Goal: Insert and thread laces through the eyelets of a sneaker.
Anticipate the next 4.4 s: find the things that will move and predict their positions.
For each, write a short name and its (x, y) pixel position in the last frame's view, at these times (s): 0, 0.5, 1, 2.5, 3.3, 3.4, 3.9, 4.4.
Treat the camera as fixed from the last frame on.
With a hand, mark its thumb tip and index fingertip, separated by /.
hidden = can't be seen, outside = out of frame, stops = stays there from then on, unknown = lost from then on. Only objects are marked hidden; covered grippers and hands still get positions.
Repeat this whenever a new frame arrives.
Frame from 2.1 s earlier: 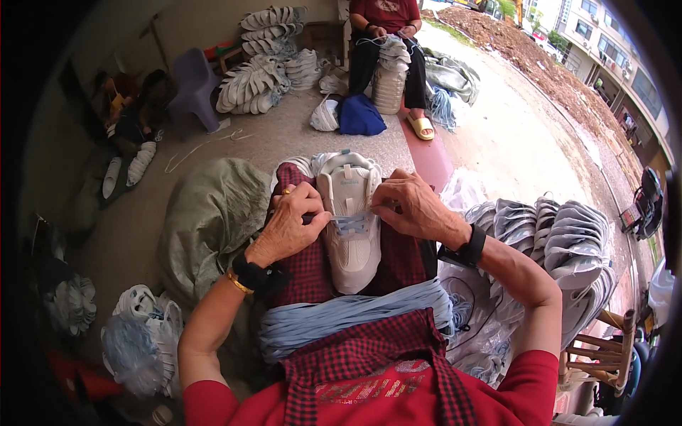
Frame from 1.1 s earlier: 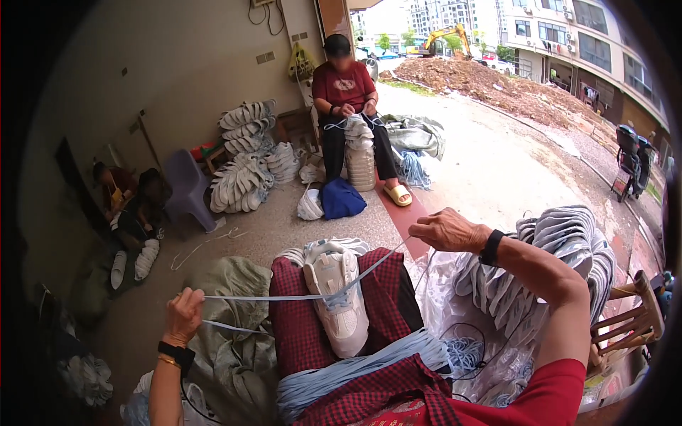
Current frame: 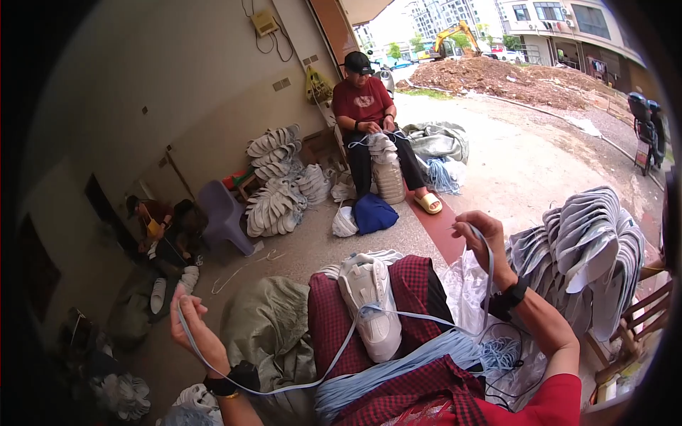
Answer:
left hand: (183, 296)/(181, 283) (340, 288)/(340, 283) (345, 303)/(346, 297) (334, 309)/(352, 306) (362, 299)/(356, 298) (360, 297)/(359, 295) (363, 297)/(360, 297) (356, 277)/(362, 270)
right hand: (458, 224)/(456, 222) (384, 276)/(385, 272) (392, 291)/(394, 288) (375, 302)/(373, 296) (383, 289)/(377, 285) (380, 292)/(386, 285) (356, 254)/(361, 267) (358, 262)/(360, 267)

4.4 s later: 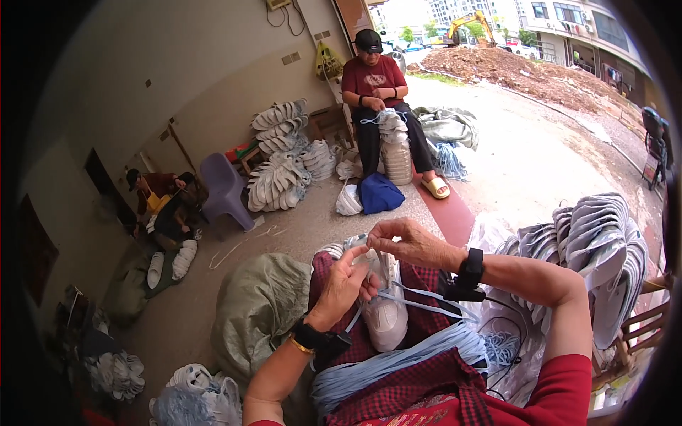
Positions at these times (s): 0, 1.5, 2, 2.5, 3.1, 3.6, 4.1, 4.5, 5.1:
left hand: (367, 258)/(372, 252) (363, 303)/(356, 300) (342, 276)/(346, 276) (346, 287)/(345, 276) (348, 284)/(346, 283) (355, 293)/(348, 291) (240, 287)/(237, 300) (315, 280)/(315, 278) (358, 282)/(350, 283)
right hand: (371, 244)/(372, 248) (420, 256)/(405, 242) (421, 256)/(430, 256) (452, 233)/(443, 221) (425, 276)/(428, 272) (420, 273)/(423, 267) (406, 276)/(404, 262) (396, 275)/(399, 268) (393, 267)/(398, 265)

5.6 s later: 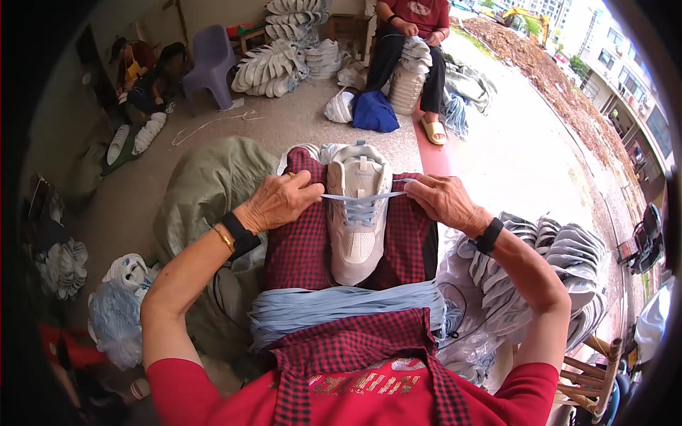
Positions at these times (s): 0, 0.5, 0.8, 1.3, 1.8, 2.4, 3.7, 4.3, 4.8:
light blue shoelace: (359, 207) (363, 212) (375, 231) (365, 214) (360, 214) (358, 212) (347, 213) (364, 210) (363, 211)
left hand: (314, 200)/(311, 191) (99, 173)/(101, 160) (37, 197)/(36, 181) (162, 160)/(161, 145) (328, 197)/(330, 191) (332, 200)/(333, 196) (339, 200)/(330, 188) (363, 164)/(374, 158) (363, 183)/(361, 188)
right hand: (415, 196)/(414, 188) (577, 173)/(577, 172) (625, 186)/(625, 184) (498, 183)/(497, 178) (395, 208)/(398, 204) (383, 204)/(387, 200) (352, 189)/(349, 182) (446, 164)/(449, 159) (398, 172)/(391, 160)

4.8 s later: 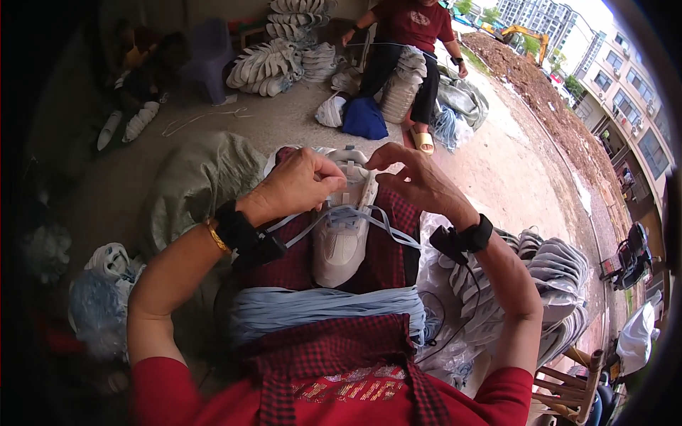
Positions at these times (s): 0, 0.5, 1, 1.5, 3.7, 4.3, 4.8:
left hand: (346, 188)/(344, 192) (327, 194)/(323, 192) (335, 203)/(337, 188) (304, 184)/(304, 177) (303, 175)/(308, 168) (335, 200)/(334, 192) (329, 191)/(330, 189)
right hand: (381, 179)/(375, 166) (359, 181)/(353, 164) (345, 204)/(346, 186) (486, 167)/(487, 166) (354, 162)/(346, 178) (361, 210)/(361, 209) (357, 207)/(356, 203)

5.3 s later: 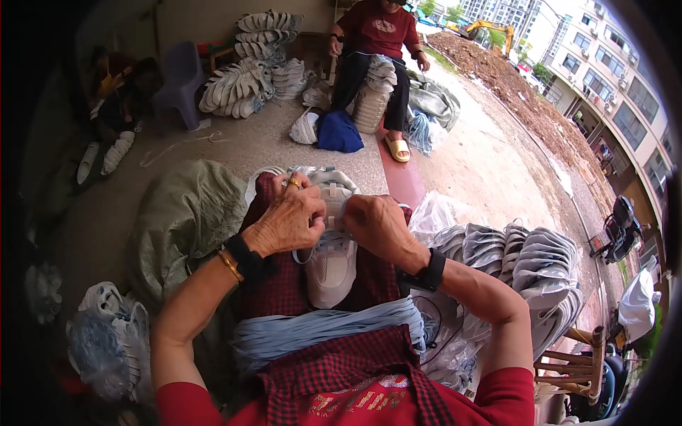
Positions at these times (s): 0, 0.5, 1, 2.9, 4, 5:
left hand: (316, 223)/(315, 219) (318, 221)/(320, 214) (235, 194)/(233, 189) (309, 231)/(311, 225) (265, 209)/(260, 210) (318, 243)/(304, 231)
right hand: (350, 216)/(351, 218) (343, 223)/(350, 220) (352, 190)/(349, 209) (353, 203)/(358, 202) (373, 218)/(347, 205) (367, 241)/(360, 229)

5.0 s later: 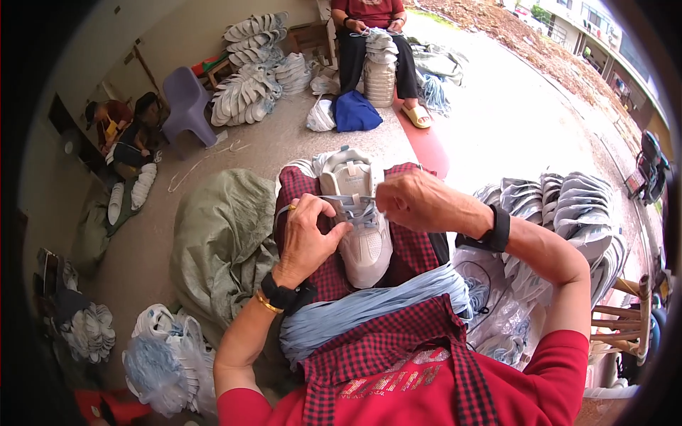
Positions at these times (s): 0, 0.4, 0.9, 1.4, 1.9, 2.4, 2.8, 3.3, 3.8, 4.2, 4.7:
left hand: (346, 225)/(329, 216) (344, 228)/(330, 218) (348, 227)/(333, 217) (352, 218)/(349, 204) (351, 207)/(352, 196) (322, 204)/(318, 203) (321, 203)/(315, 204) (328, 205)/(322, 207) (327, 207)/(321, 207) (341, 219)/(337, 207) (343, 220)/(337, 205)
right hand: (393, 214)/(383, 203) (388, 207)/(377, 198) (390, 224)/(390, 213) (378, 209)/(373, 197) (378, 210)/(364, 191) (376, 201)/(371, 189) (368, 207)/(377, 202) (371, 210)/(368, 202) (384, 200)/(385, 188) (373, 209)/(365, 202) (360, 218)/(357, 209)

